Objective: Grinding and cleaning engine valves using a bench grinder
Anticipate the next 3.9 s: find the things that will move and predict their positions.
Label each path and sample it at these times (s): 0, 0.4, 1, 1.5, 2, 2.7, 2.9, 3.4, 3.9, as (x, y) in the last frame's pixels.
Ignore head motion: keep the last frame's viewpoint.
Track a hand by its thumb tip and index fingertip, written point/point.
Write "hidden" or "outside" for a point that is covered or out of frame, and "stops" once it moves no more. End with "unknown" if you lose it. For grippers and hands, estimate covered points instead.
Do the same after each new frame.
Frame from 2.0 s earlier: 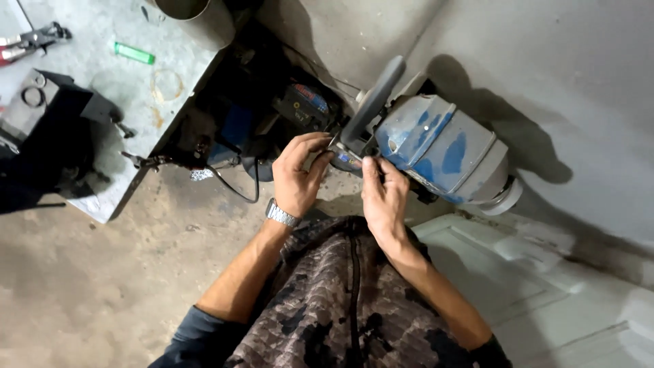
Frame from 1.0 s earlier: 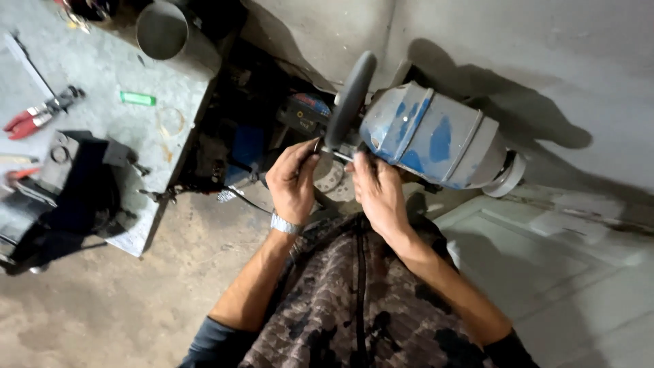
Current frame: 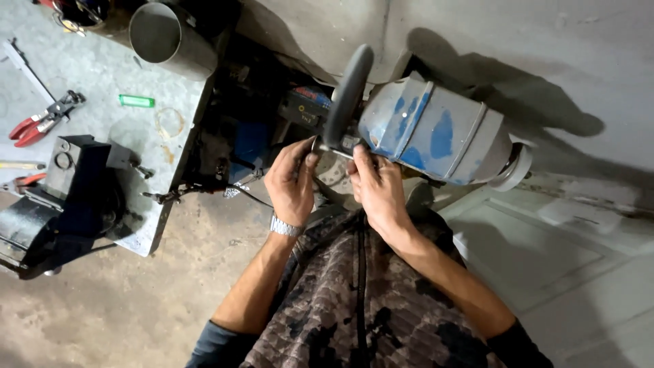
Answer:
left hand: (314, 151)/(314, 139) (311, 151)/(312, 141) (311, 147)/(314, 141) (315, 153)/(313, 137) (315, 150)/(318, 139) (313, 161)/(314, 153) (315, 161)/(314, 154) (319, 154)/(319, 145) (316, 148)/(319, 147)
right hand: (358, 147)/(346, 174) (348, 155)/(343, 169) (354, 151)/(341, 172) (357, 149)/(342, 172) (357, 147)/(343, 171) (353, 162)/(347, 178) (353, 164)/(346, 172) (357, 157)/(349, 178) (362, 151)/(348, 174)

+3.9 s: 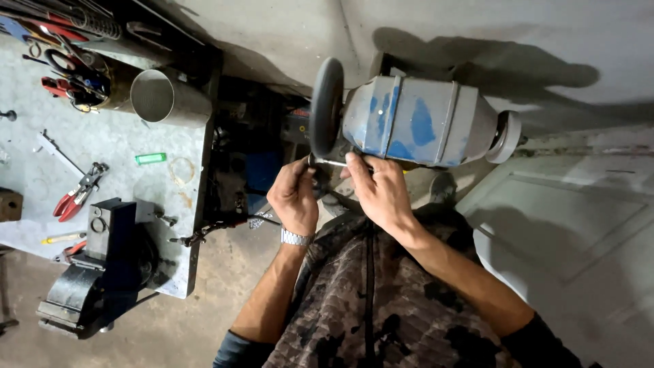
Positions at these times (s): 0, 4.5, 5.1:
metal engine valve: (330, 163) (355, 152) (331, 182)
left hand: (310, 165)/(312, 163) (327, 179)/(324, 167) (315, 185)/(311, 174)
right hand: (351, 158)/(345, 182) (380, 135)/(375, 150) unknown

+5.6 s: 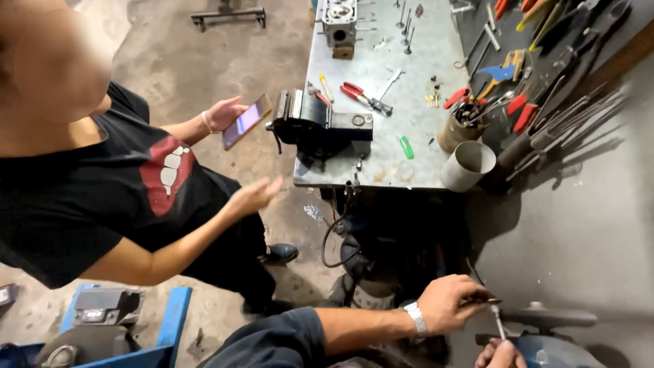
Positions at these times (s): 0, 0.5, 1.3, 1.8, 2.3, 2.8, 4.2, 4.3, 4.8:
metal engine valve: (499, 321) (503, 329) (500, 327) (502, 327) (499, 326) (498, 323) (492, 325) (489, 324) (483, 329)
left hand: (487, 305)/(489, 296) (484, 308)/(489, 302) (484, 309)/(489, 302) (485, 309)/(490, 303) (482, 308)/(488, 302) (481, 305)/(485, 300) (480, 310)/(482, 303) (477, 310)/(481, 305) (469, 310)/(472, 305)
right hand: (505, 344)/(489, 341) (517, 353)/(494, 356) (509, 346)/(493, 342) (511, 347)/(495, 343) (508, 347)/(493, 342) (507, 342)/(492, 339) (502, 348)/(483, 343) (488, 350)/(487, 344) (495, 350)/(476, 345)

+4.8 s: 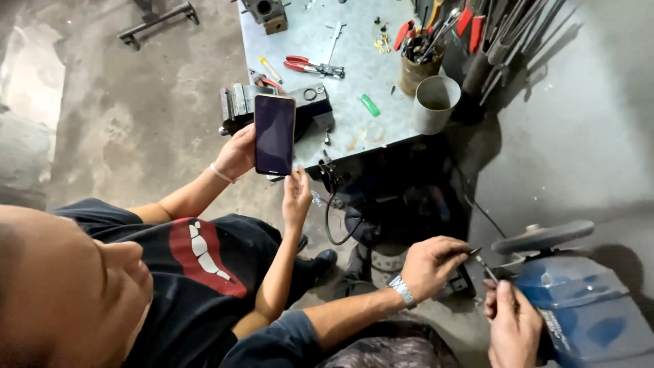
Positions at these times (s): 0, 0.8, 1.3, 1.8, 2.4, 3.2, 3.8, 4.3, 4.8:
metal engine valve: (486, 269) (495, 275) (495, 268) (498, 265) (499, 259) (504, 261) hidden hidden (488, 254)
left hand: (466, 256)/(468, 250) (479, 257)/(482, 249) (482, 256)/(487, 248) (482, 251)/(489, 242) (483, 246)/(488, 240) (491, 242)/(487, 240) (520, 236)/(534, 195) (584, 255)/(588, 209) (496, 264)/(496, 265)
right hand: (505, 284)/(486, 284) (496, 281)/(500, 278) (508, 282)/(494, 280) (500, 275)/(495, 274) (507, 272)/(494, 272) (517, 270)/(495, 276) (490, 279)/(475, 273) (502, 281)/(495, 294) (508, 264)/(487, 272)

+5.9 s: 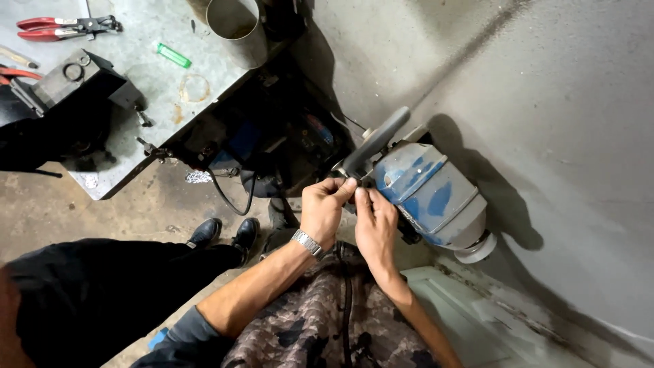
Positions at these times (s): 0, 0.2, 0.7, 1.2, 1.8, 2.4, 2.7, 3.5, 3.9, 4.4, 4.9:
left hand: (355, 180)/(355, 191) (356, 184)/(354, 192) (335, 175)/(336, 167) (335, 178)/(337, 168) (335, 172)/(336, 171) (338, 174)/(336, 172) (337, 168)/(332, 176) (340, 170)/(335, 173) (337, 171)/(331, 175) (338, 176)/(334, 167) (332, 168)/(329, 172)
right hand: (363, 188)/(353, 201) (361, 186)/(351, 205) (363, 191)/(349, 197) (359, 190)/(361, 182) (374, 183)/(368, 178) stops

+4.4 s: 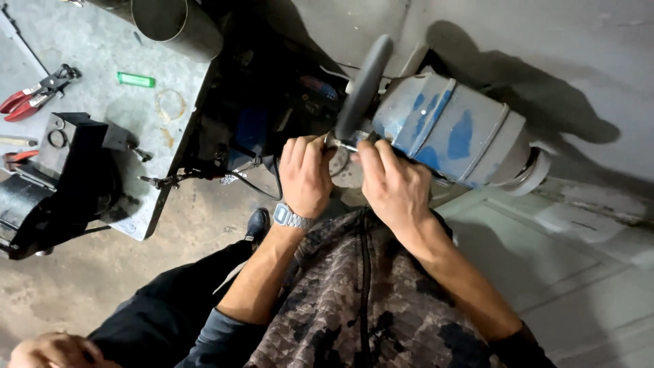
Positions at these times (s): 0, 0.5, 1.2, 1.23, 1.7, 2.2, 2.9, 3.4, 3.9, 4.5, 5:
left hand: (334, 148)/(328, 138) (324, 142)/(323, 148) (334, 147)/(326, 137) (335, 147)/(326, 138) (328, 145)/(329, 143) (330, 145)/(330, 134) (340, 147)/(329, 127) (337, 145)/(328, 131) (329, 143)/(328, 142) (324, 140)/(328, 130) (328, 141)/(327, 122)
right hand: (353, 151)/(363, 145) (367, 146)/(361, 142) (376, 147)/(362, 144) (377, 148)/(363, 144) (381, 154)/(368, 144) (383, 152)/(367, 143) (382, 148)/(367, 144) stops

